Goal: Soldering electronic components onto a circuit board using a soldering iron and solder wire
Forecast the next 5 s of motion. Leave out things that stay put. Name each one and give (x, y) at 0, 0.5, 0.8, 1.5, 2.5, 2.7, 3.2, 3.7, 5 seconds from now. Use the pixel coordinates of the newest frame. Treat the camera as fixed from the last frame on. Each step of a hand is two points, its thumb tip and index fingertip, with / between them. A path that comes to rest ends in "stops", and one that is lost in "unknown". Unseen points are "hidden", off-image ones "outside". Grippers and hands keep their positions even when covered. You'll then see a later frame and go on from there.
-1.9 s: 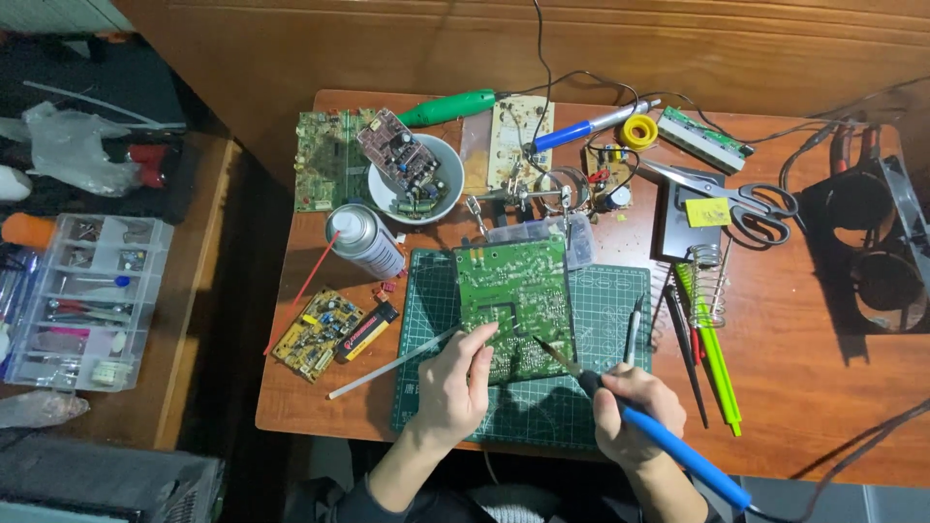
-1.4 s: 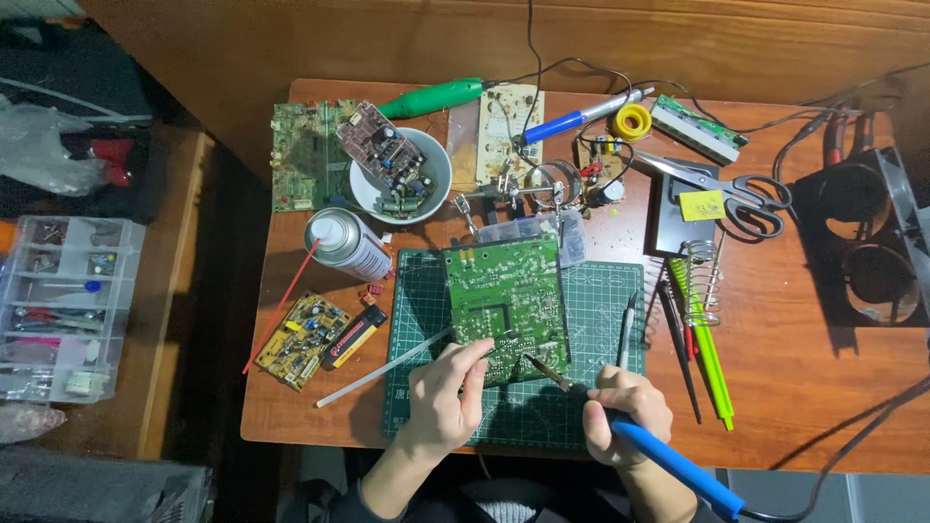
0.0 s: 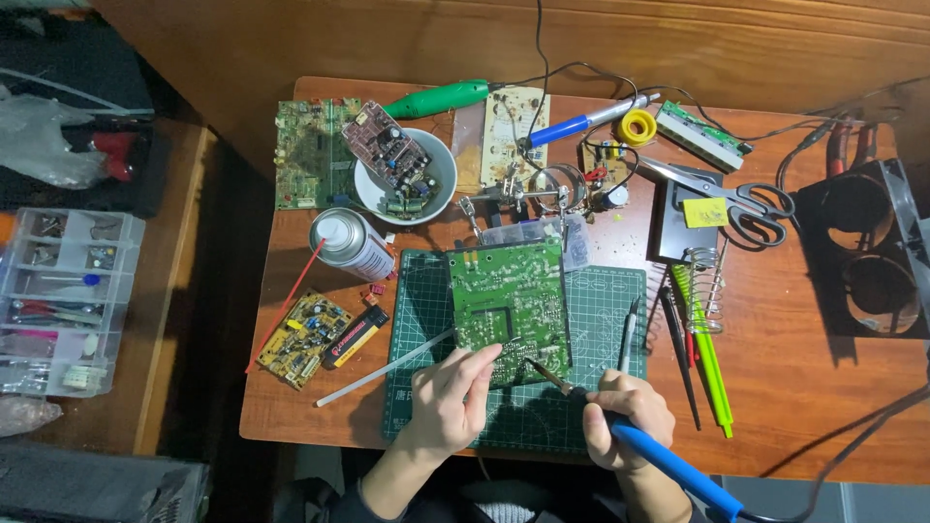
blue-handled soldering iron: (631, 434) (638, 434) (633, 433) (643, 424) (633, 444) (649, 447) (683, 462) stops
black tweezers: (497, 350) (495, 351) (495, 350) (493, 351) (494, 354) (493, 354) (501, 398) (519, 411) (557, 398)
left hand: (486, 365)/(497, 348) (485, 365)/(493, 351) (485, 365)/(493, 348) (482, 366)/(492, 349) (482, 369)/(493, 352) (481, 369)/(492, 352) (500, 403)/(501, 396) (518, 412)/(518, 406) (560, 398)/(561, 397)
right hand: (591, 405)/(592, 407) (598, 405)/(598, 402) (591, 402)/(594, 405) (604, 397)/(609, 402) (589, 408)/(592, 414) (607, 411)/(612, 415) (667, 446)/(658, 429) (664, 443)/(660, 422) (656, 435)/(654, 424)

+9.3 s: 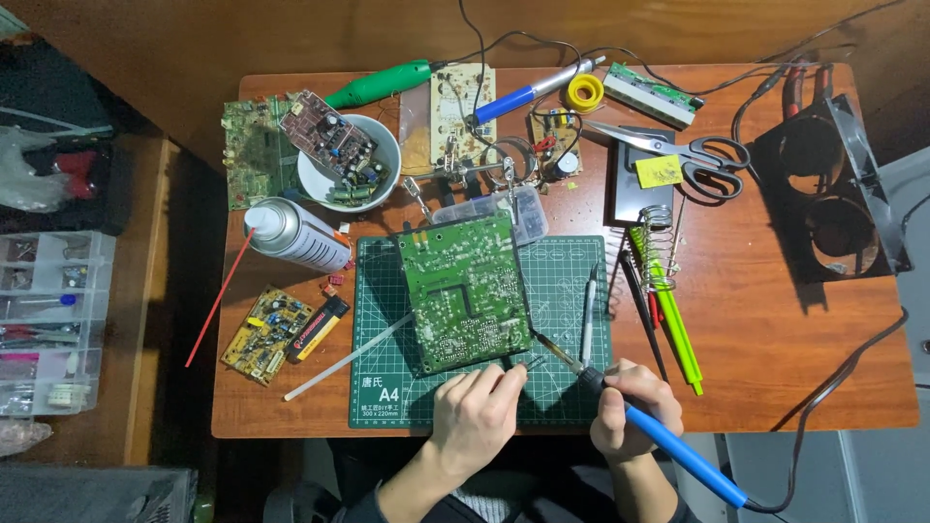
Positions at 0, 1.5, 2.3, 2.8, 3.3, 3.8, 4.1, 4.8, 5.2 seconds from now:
blue-handled soldering iron: (636, 417) (633, 419) (621, 429) (620, 426) (616, 424) (610, 421) (604, 422) stops
black tweezers: (525, 370) (480, 373) stops
left hand: (520, 373)/(522, 374) (481, 375)/(479, 381) (478, 372)/(474, 372) stops
right hand: (611, 391)/(613, 381) (607, 390)/(607, 381) (590, 399)/(591, 391) (591, 397)/(592, 390) (588, 391)/(590, 390) (579, 390)/(579, 392) (569, 393)/(570, 393) stops

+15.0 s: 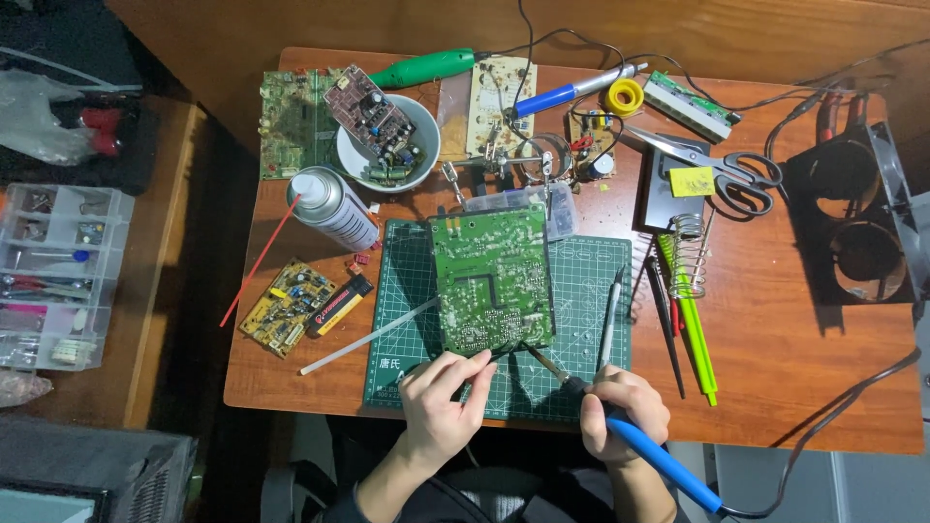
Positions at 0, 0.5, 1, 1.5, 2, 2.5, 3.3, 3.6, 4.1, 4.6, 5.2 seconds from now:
blue-handled soldering iron: (620, 426) (649, 438) (653, 436) (656, 436) (657, 437) (643, 434) (631, 427) (624, 424) stops
black tweezers: (493, 357) (513, 377) (538, 374) (559, 374) (560, 373) (491, 359) (500, 352) (493, 352) stops
left hand: (492, 364)/(490, 355) (514, 382)/(512, 376) (536, 380)/(536, 378) (552, 376)/(555, 381) (552, 375)/(553, 386) (487, 367)/(488, 357) (495, 359)/(498, 348) (488, 360)/(490, 349) stops
right hand: (590, 394)/(589, 394) (639, 410)/(634, 407) (644, 415)/(636, 406) (646, 417)/(637, 405) (647, 414)/(639, 406) (627, 408)/(623, 398) (609, 398)/(606, 391) (595, 394)/(592, 389) stops

